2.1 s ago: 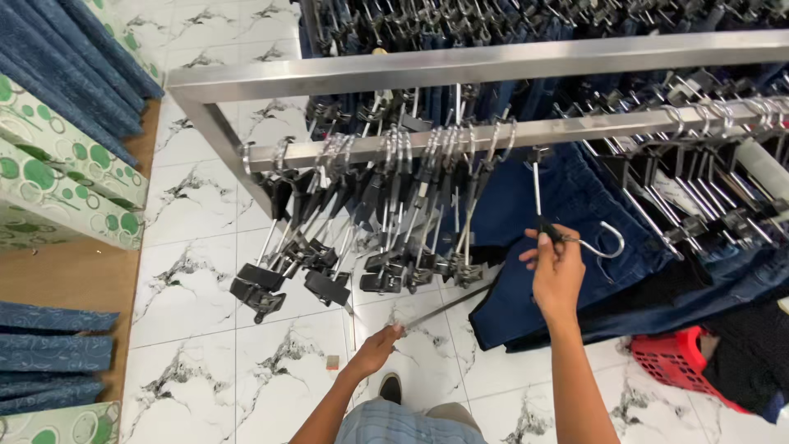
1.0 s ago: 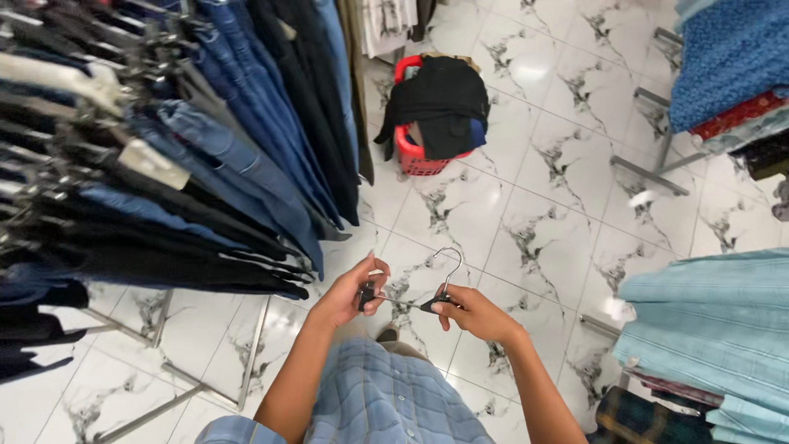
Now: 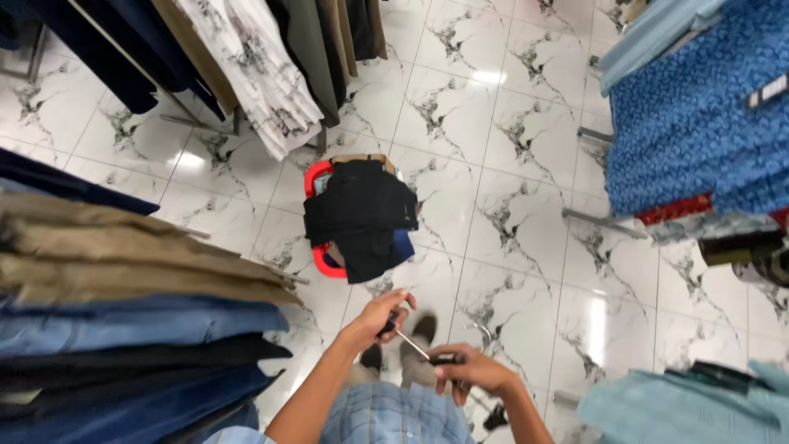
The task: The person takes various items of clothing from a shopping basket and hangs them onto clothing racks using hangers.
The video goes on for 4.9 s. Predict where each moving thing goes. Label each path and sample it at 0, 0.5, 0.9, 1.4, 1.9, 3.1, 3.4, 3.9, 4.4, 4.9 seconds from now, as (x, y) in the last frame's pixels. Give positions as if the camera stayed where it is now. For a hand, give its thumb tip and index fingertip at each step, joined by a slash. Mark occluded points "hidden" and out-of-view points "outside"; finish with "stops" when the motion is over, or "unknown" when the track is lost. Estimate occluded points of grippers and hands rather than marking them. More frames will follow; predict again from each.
black and chrome clip hanger: (441, 359) (488, 258) (468, 254) (467, 237) (440, 225) (403, 270) (455, 259) (411, 146) (403, 171) (355, 179)
black jeans with yellow label: (360, 212) (360, 212) (360, 212) (362, 214) (372, 206) (359, 329) (405, 320) (355, 216) stops
left hand: (405, 290)/(411, 309) (425, 224)/(422, 222) (415, 227)/(419, 221) (415, 217)/(416, 214) (395, 174)/(396, 177) (293, 365)/(304, 361) (340, 338)/(347, 337) (287, 235)/(273, 235) (327, 312)/(321, 317) (296, 250)/(293, 250)
right hand: (432, 370)/(418, 361) (476, 249)/(470, 260) (462, 247)/(455, 254) (462, 232)/(457, 237) (430, 213)/(429, 227) (387, 291)/(403, 281) (440, 280)/(455, 271) (416, 158)/(409, 150) (397, 176)/(398, 173) (347, 182)/(355, 183)

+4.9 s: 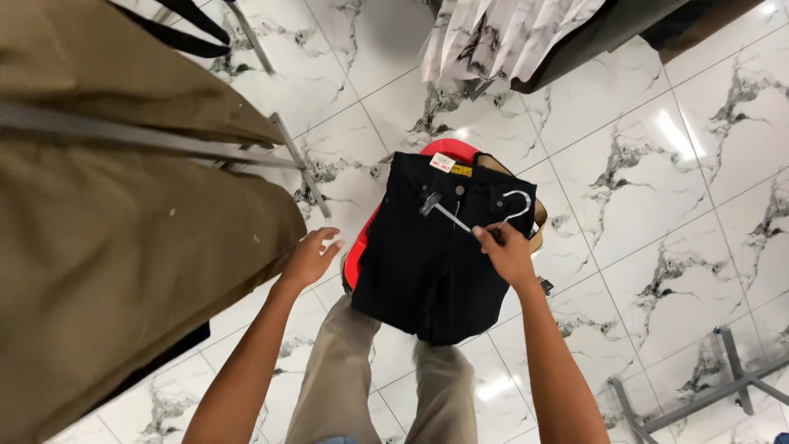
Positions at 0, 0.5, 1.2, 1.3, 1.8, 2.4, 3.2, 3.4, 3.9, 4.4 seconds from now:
black and chrome clip hanger: (489, 234) (488, 199) (484, 193) (482, 193) (496, 173) (491, 172) (487, 175) (488, 175) (482, 173) (468, 184)
left hand: (340, 243)/(338, 232) (389, 189)/(380, 179) (410, 165)/(404, 168) (410, 168)/(403, 172) (420, 178)/(419, 170) (427, 183)/(424, 182) (429, 200)/(421, 184) (430, 202)/(422, 186) (425, 196)/(419, 185) (437, 155)/(399, 118)
right hand: (476, 229)/(483, 235) (480, 204)/(497, 192) (424, 203)/(421, 193) (426, 199)/(429, 196) (448, 179)/(444, 160) (437, 178)/(435, 166) (429, 189)/(424, 176) (429, 188)/(424, 175) (424, 187)/(421, 164) (513, 212)/(522, 211)

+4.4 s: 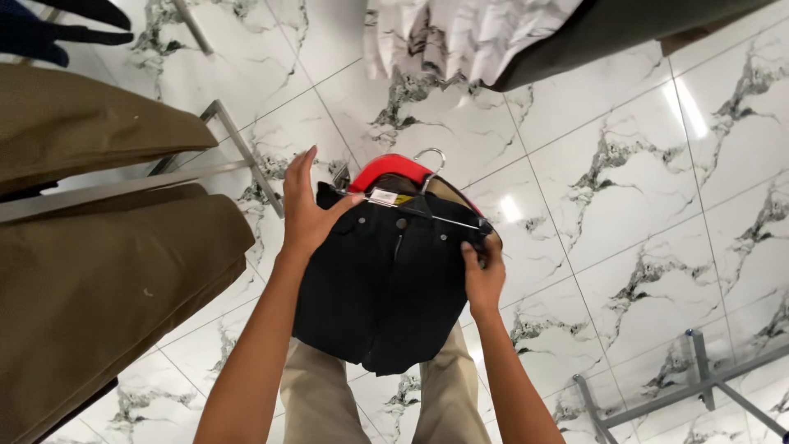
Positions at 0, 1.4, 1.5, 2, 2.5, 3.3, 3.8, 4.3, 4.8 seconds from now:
black and chrome clip hanger: (417, 207) (413, 189) (413, 189) (418, 190) (416, 190) (413, 192) (413, 192) (417, 190) (411, 203)
black jeans with yellow label: (385, 281) (400, 279) (402, 279) (404, 280) (401, 279) (400, 279) (401, 279) (402, 277) (390, 288)
left hand: (360, 197)/(314, 149) (500, 204)/(497, 189) (500, 200)/(496, 187) (504, 206)/(499, 194) (503, 207)/(497, 196) (497, 211)/(491, 193) (492, 211)/(489, 189) (338, 157)/(320, 153) (323, 186)/(337, 198)
right hand: (464, 245)/(477, 241) (484, 216)/(479, 228) (487, 217)/(480, 227) (487, 222)/(485, 235) (489, 223)/(484, 235) (490, 224)/(486, 223) (492, 221)/(492, 219) (482, 198)/(477, 197) (476, 220)/(481, 204)

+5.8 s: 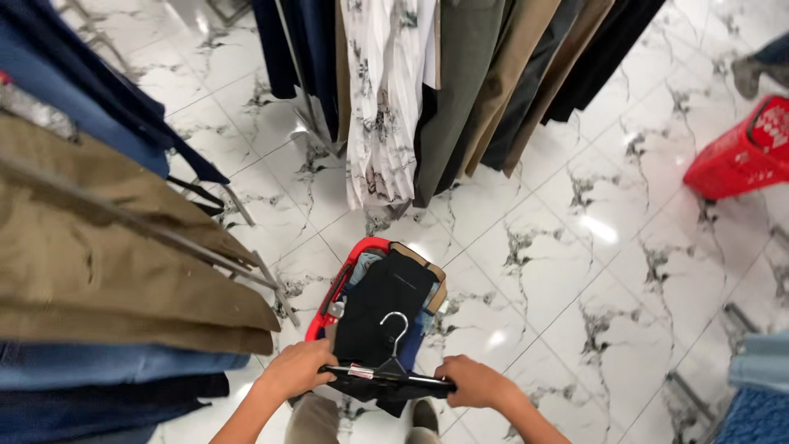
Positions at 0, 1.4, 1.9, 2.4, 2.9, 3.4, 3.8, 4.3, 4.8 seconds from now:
black and chrome clip hanger: (391, 370) outside outside hidden hidden hidden hidden hidden hidden
black jeans with yellow label: (388, 390) outside outside outside outside hidden hidden hidden hidden
left hand: (333, 377)/(334, 370) outside outside outside outside unknown
right hand: (455, 395)/(447, 392) outside outside outside outside unknown

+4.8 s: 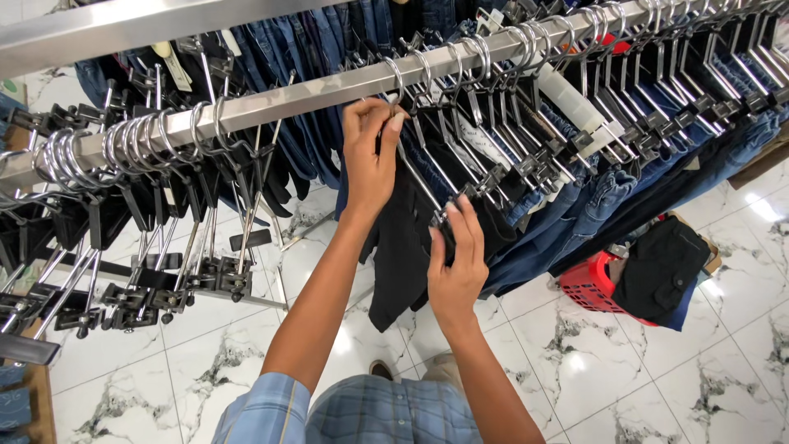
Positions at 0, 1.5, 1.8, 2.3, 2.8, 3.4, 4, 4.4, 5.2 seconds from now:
black and chrome clip hanger: (404, 158) (404, 141) (394, 148) (394, 148) (394, 148) (394, 148) (394, 148) (394, 148) hidden
black jeans with yellow label: (401, 247) (410, 213) (412, 229) stops
black and chrome clip hanger: (259, 173) (259, 173) (259, 173) (259, 173) (274, 161) (282, 163) (304, 165) (330, 196) (618, 388)
left hand: (394, 115)/(404, 116) (372, 106)/(334, 82) (349, 210)/(335, 179) (282, 301)/(273, 280) (287, 291)/(281, 266) (264, 274)/(267, 235) (274, 290)/(307, 253) (287, 282)/(317, 259) (543, 302)/(551, 349)
right hand: (438, 228)/(451, 205) (395, 232)/(403, 186) (356, 238)/(350, 220) (276, 166)/(274, 171) (274, 163)/(279, 162) (279, 164)/(288, 160) (301, 159)/(304, 154) (341, 203)/(324, 190) (617, 389)/(582, 397)

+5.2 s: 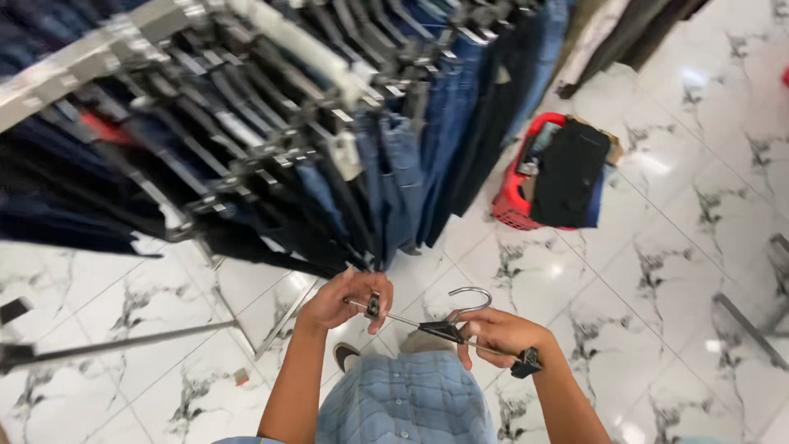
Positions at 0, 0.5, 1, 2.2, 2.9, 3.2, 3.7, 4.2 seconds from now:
black and chrome clip hanger: (444, 329) (586, 303) (640, 263) (733, 129) (660, 170) (650, 180) (654, 176) (651, 190)
left hand: (349, 270)/(381, 310) (539, 232)/(549, 260) (596, 208)/(601, 223) (662, 106)/(669, 122) (607, 157)/(618, 169) (603, 163)/(612, 171) (605, 164)/(610, 170) (619, 143)/(616, 155)
right hand: (464, 324)/(444, 339) (662, 304)/(612, 308) (698, 276)/(673, 284) (744, 128)/(743, 140) (671, 170)/(680, 181) (659, 186)/(669, 198) (662, 177)/(676, 187) (677, 191)/(689, 197)

